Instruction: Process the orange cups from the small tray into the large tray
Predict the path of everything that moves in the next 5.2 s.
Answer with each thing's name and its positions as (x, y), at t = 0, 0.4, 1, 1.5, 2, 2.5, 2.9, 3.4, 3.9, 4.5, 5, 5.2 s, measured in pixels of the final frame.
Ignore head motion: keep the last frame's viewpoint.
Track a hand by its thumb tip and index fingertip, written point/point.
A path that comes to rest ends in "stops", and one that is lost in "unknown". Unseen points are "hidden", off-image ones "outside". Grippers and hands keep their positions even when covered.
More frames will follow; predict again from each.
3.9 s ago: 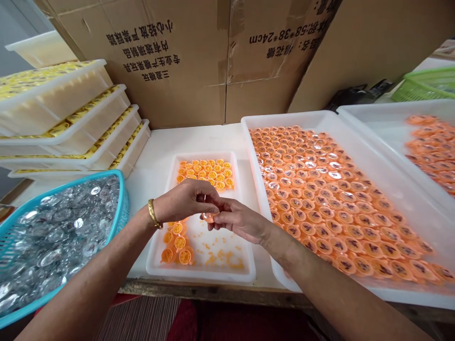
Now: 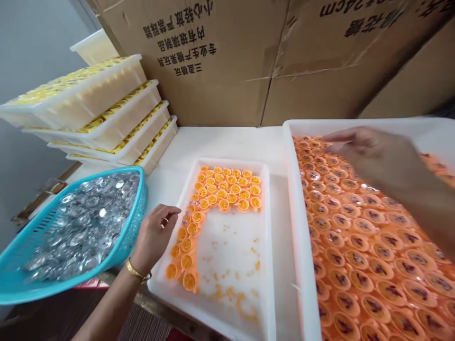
orange cup: hidden (191, 231) (195, 234) (213, 247) (226, 254) (222, 257) (229, 257) (231, 254) (231, 252) (232, 253) (232, 255) (230, 260)
left hand: (177, 214)/(182, 214) (180, 222)/(184, 217) (176, 226)/(176, 231) (205, 273)/(210, 279) (205, 257)/(206, 256) (206, 242)/(207, 241) (221, 265)/(225, 263) (221, 259)/(214, 245) (208, 256)/(209, 240) (204, 251)/(206, 246) (209, 256)/(216, 252) (221, 271)/(227, 256)
right hand: (331, 147)/(327, 142) (210, 240)/(205, 231) (206, 232)/(205, 234) (223, 251)/(225, 255) (236, 258)/(242, 258) (232, 263)/(237, 265) (237, 262)/(245, 262) (240, 259)/(247, 260) (240, 255)/(246, 255) (240, 256)/(247, 256) (240, 259)/(250, 258) (236, 262)/(246, 258)

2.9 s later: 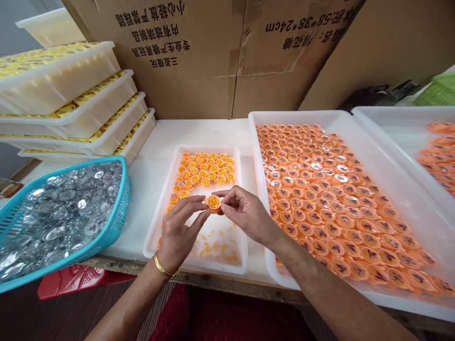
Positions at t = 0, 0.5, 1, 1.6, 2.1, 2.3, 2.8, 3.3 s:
left hand: (208, 210)/(210, 209) (207, 207)/(201, 199) (197, 209)/(197, 197) (194, 207)/(195, 203) (199, 208)/(203, 206) (208, 213)/(212, 203) (213, 206)/(212, 203) (218, 205)/(216, 203)

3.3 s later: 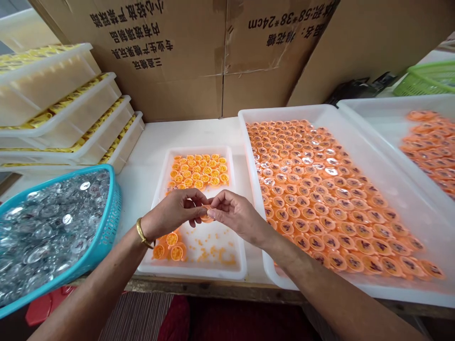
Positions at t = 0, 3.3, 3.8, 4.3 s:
right hand: (209, 211)/(215, 208) (318, 124)/(319, 121) (315, 127)/(319, 127) (309, 118)/(309, 117)

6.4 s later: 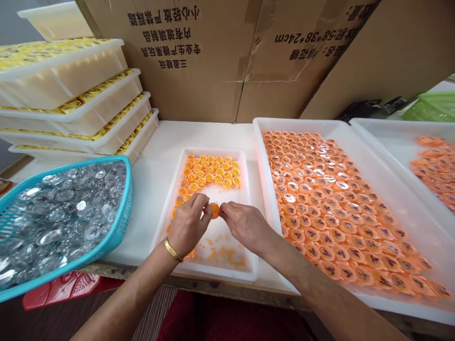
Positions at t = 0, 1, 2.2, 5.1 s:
orange cup: (214, 210) (228, 206) (227, 202) hidden
left hand: (205, 205)/(209, 207) (234, 208)/(229, 195) (228, 206)/(227, 197) (192, 208)/(194, 203)
right hand: (222, 213)/(221, 218) (236, 198)/(228, 199) (234, 202)/(222, 193) (292, 153)/(282, 155)

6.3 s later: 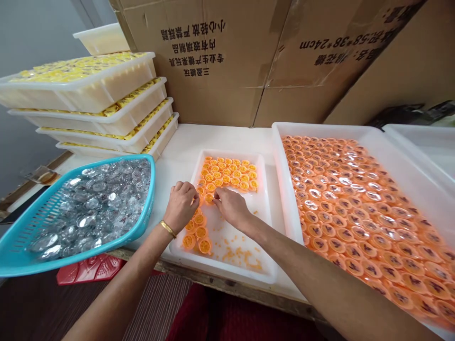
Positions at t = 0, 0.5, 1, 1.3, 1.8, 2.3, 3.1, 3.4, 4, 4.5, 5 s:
orange cup: (210, 198) (229, 212) (231, 213) (233, 211) (239, 208) (240, 207) (242, 208) (247, 212) (354, 249) (320, 278) hidden
clear plastic lid: hidden hidden hidden (220, 206) (226, 212) (239, 205) hidden hidden hidden hidden hidden
left hand: (197, 196)/(198, 199) (215, 207)/(214, 213) (234, 219)/(225, 212) (221, 208)/(221, 210) (224, 209)/(230, 204) (241, 204)/(239, 201) (244, 204)/(240, 201) (246, 209)/(243, 212) (228, 219)/(226, 220) (245, 229)/(240, 230) (201, 198)/(205, 197)
right hand: (215, 199)/(215, 200) (235, 218)/(239, 219) (236, 219)/(239, 218) (239, 214)/(243, 213) (244, 210)/(247, 207) (244, 210)/(247, 209) (245, 207)/(249, 199) (247, 210)/(249, 201) (354, 244)/(349, 238) (326, 271)/(319, 273) (305, 228)/(297, 227)

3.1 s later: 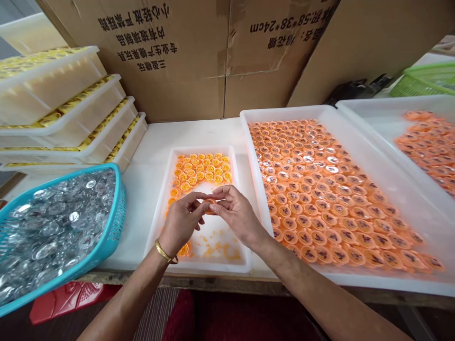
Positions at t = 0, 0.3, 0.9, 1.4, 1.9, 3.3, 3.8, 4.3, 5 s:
orange cup: (210, 206) (215, 208) (310, 225) (288, 257) hidden hidden hidden hidden hidden
clear plastic lid: hidden hidden hidden hidden hidden (185, 204) (193, 214) (194, 212) (195, 209)
left hand: (210, 201)/(210, 197) (213, 206)/(214, 208) (196, 219)/(199, 219) (213, 226)/(213, 227) (170, 202)/(176, 200) (184, 200)/(185, 203) (193, 209)/(196, 198) (193, 212)/(193, 200) (196, 209)/(197, 203)
right hand: (210, 204)/(215, 195) (213, 206)/(216, 197) (308, 221)/(306, 215) (293, 249)/(287, 252) (266, 214)/(262, 214) (214, 212)/(216, 213) (220, 211)/(223, 213) (219, 213)/(221, 214) (218, 214)/(219, 216)

